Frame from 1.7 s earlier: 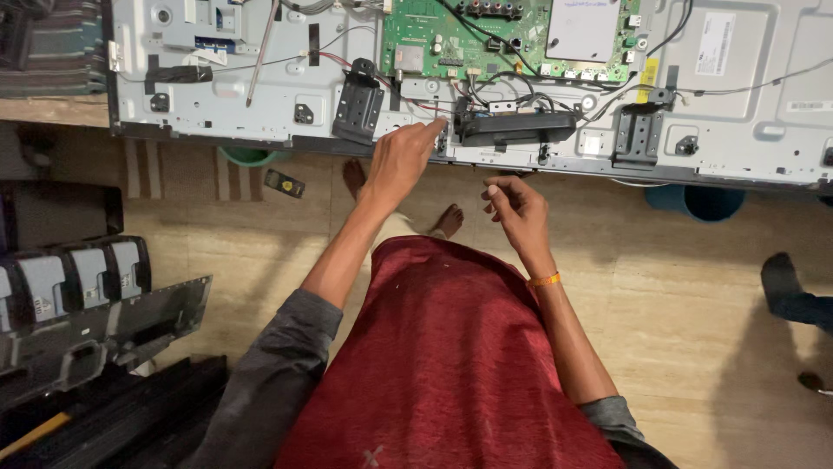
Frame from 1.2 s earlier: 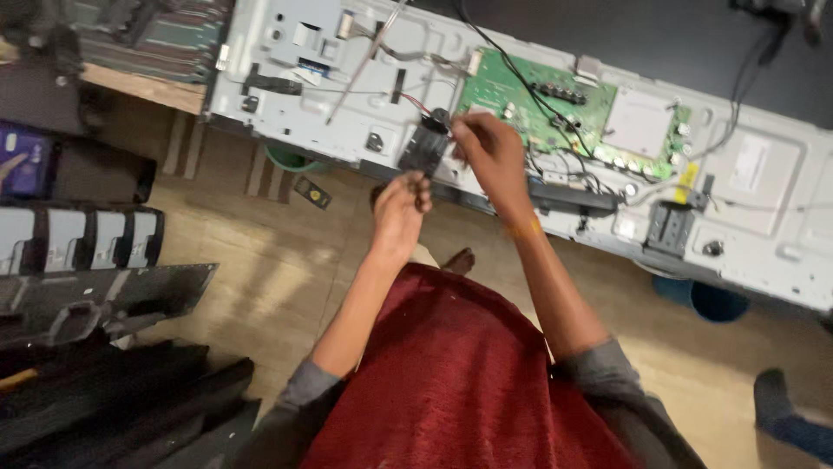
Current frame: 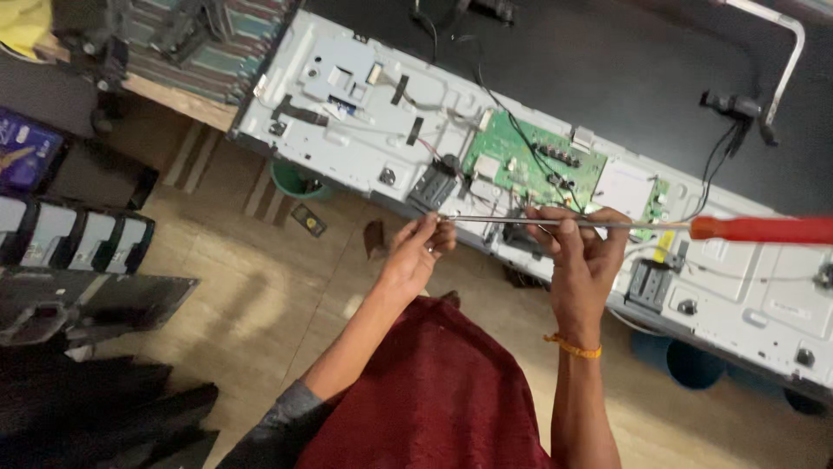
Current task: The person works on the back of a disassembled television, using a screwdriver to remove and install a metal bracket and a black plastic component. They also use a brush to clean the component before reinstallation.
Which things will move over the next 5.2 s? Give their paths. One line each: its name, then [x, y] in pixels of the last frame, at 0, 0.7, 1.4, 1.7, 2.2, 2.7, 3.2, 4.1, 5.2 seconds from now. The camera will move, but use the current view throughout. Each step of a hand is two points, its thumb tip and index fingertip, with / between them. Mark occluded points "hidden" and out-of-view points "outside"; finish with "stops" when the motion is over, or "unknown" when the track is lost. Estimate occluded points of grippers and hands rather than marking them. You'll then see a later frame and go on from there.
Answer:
long red-handled screwdriver: [657, 227] [672, 315] [641, 288] [616, 240] [575, 197] [581, 202] [571, 190] [690, 303] [755, 417]
left hand: [430, 217]/[441, 219] [452, 240]/[459, 243] [462, 235]/[478, 253] [450, 272]/[453, 263] [442, 266]/[449, 263] [454, 265]/[463, 264] [457, 265]/[459, 265] [460, 239]/[470, 238] [535, 263]/[539, 277]
right hand: [569, 218]/[588, 212] [571, 281]/[591, 283] [556, 250]/[570, 250] [550, 229]/[563, 227] [523, 204]/[541, 201] [529, 205]/[546, 204] [526, 201]/[540, 199] [605, 267]/[618, 273] [633, 341]/[656, 350]

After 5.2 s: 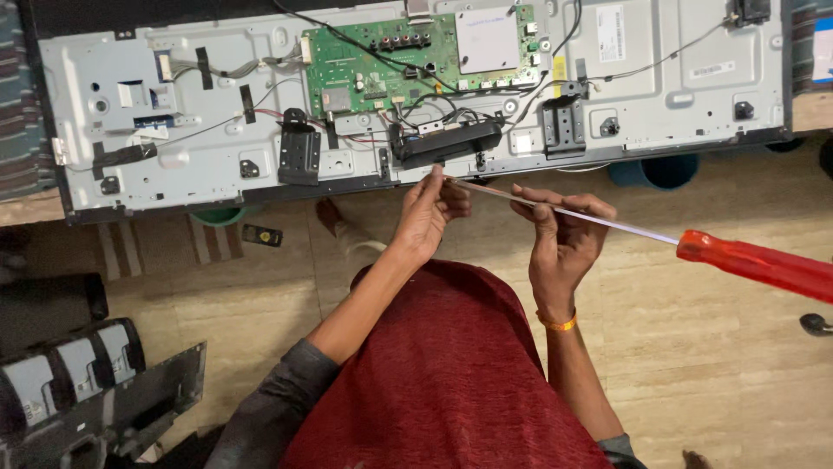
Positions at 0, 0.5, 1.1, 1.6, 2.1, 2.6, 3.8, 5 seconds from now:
long red-handled screwdriver: [644, 233] [690, 186] [619, 100] [580, 63] [572, 58] [569, 67] [665, 104] [556, 108]
long black plastic component: [449, 143] [456, 129] [446, 95] [438, 89] [433, 93] [433, 103] [442, 178] [446, 177]
left hand: [437, 170]/[450, 181] [452, 143]/[434, 110] [426, 107]/[417, 100] [418, 105]/[412, 100] [411, 105]/[406, 101] [414, 114]/[403, 105] [458, 212]/[461, 167] [326, 173]/[291, 149]
right hand: [543, 203]/[567, 199] [598, 161]/[618, 160] [533, 118]/[549, 108] [515, 98]/[533, 88] [516, 91]/[528, 86] [516, 85]/[531, 101] [635, 136]/[622, 142] [547, 133]/[539, 141]

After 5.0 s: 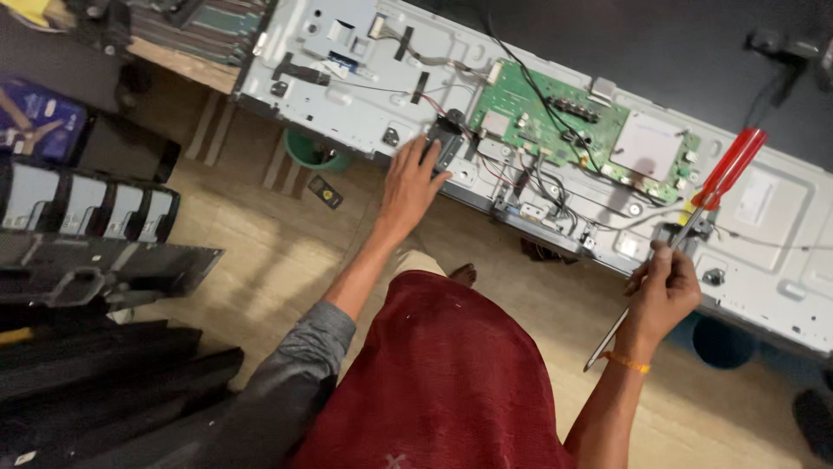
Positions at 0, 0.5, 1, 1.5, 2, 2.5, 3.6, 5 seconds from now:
long red-handled screwdriver: [685, 229] [641, 202] [624, 186] [619, 183] [542, 88] [389, 10] [358, 38] [581, 243]
dark metal bracket: [444, 142] [427, 144] [431, 141] stops
left hand: [449, 173]/[435, 140] [439, 176]/[421, 157] [440, 171]/[431, 154] [446, 177]/[434, 153] [435, 163]/[427, 153] outside outside [429, 146]/[439, 150]
right hand: [665, 246]/[651, 248] [623, 223]/[612, 224] [608, 208]/[597, 209] [603, 202]/[591, 206] [532, 117]/[522, 122] [377, 23]/[386, 34] [342, 50]/[356, 58] [542, 203]/[552, 223]

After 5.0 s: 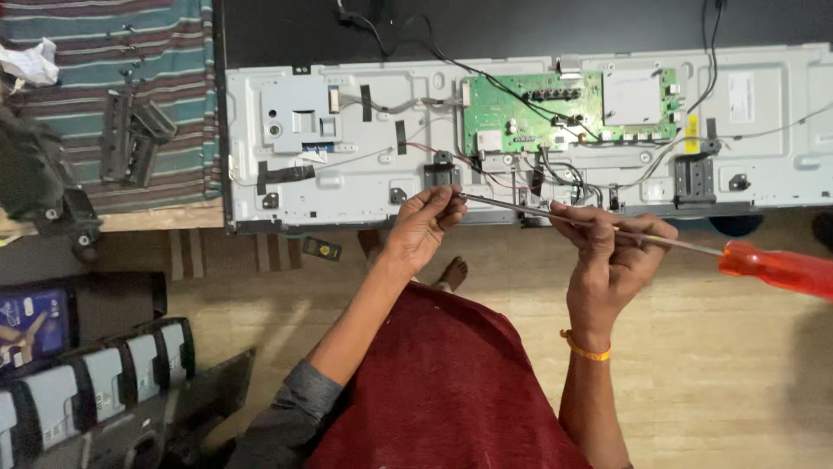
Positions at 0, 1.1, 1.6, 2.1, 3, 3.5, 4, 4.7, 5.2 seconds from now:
long red-handled screwdriver: [664, 241] [642, 258] [623, 175] [555, 108] [515, 92] [499, 95] [507, 91] [612, 191] [563, 161]
left hand: [443, 192]/[453, 190] [437, 214]/[450, 212] [440, 226]/[446, 214] [432, 255]/[442, 250] [432, 256]/[440, 247] [435, 258]/[441, 257] [421, 236]/[427, 226] [405, 221]/[417, 214] [408, 228]/[414, 219]
right hand: [605, 218]/[621, 231] [568, 241]/[589, 245] [547, 175]/[564, 168] [496, 131]/[510, 124] [466, 120]/[482, 118] [479, 132]/[479, 115] [480, 115]/[488, 120] [539, 198]/[561, 194] [490, 183]/[507, 173]

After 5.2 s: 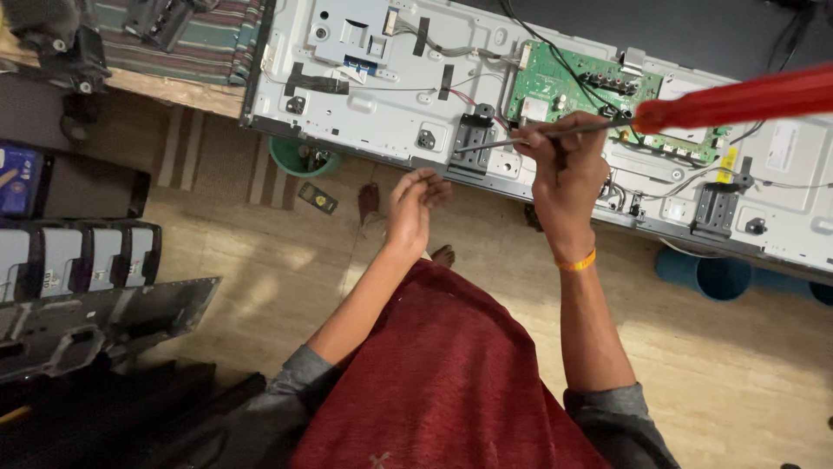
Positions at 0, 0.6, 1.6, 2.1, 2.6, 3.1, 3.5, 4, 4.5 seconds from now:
long red-handled screwdriver: [622, 122] [551, 78] [524, 69] [512, 75] [517, 78] [644, 125] [658, 178] [652, 170] [584, 66]
left hand: [427, 173]/[434, 168] [409, 190]/[426, 189] [416, 184]/[423, 191] [424, 190]/[434, 186] [423, 186]/[426, 181] [415, 160]/[426, 162] [428, 165]/[441, 165] [422, 164]/[439, 165] [421, 195]/[439, 197]
right hand: [537, 131]/[559, 123] [494, 106]/[514, 95] [486, 94]/[489, 71] [479, 106]/[481, 85] [485, 105]/[491, 97] [562, 131]/[575, 124] [585, 162]/[595, 171] [557, 158]/[582, 158] [524, 81]/[541, 76]

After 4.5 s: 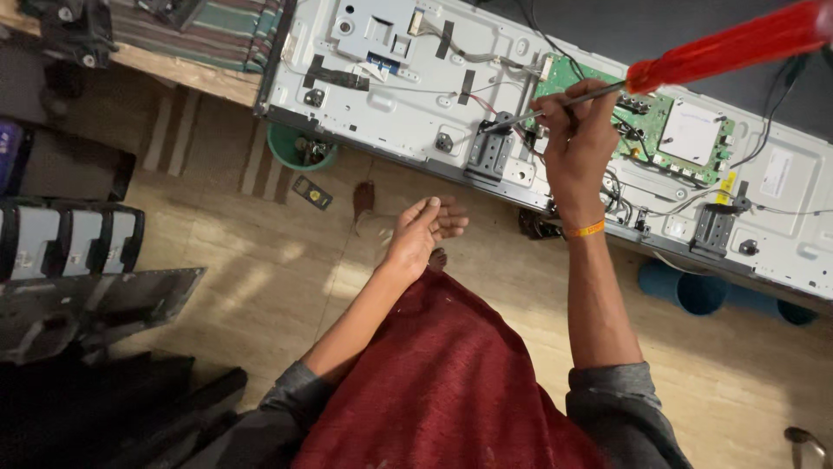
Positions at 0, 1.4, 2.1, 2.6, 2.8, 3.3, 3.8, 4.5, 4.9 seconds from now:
long red-handled screwdriver: [617, 86] [573, 55] [570, 47] [565, 48] [565, 49] [685, 205] [710, 233] [670, 167] [643, 140]
left hand: [434, 199]/[451, 203] [438, 204]/[453, 207] [444, 206]/[449, 211] [439, 202]/[451, 202] [442, 194]/[450, 196] [448, 170]/[459, 168] [475, 179]/[485, 176] [467, 184]/[473, 194] [451, 195]/[460, 204]
right hand: [555, 96]/[573, 92] [518, 73]/[527, 71] [528, 76]/[537, 64] [524, 77]/[532, 69] [524, 74]/[536, 71] [613, 184]/[633, 192] [645, 207]/[659, 214] [596, 158]/[614, 156] [576, 149]/[593, 140]

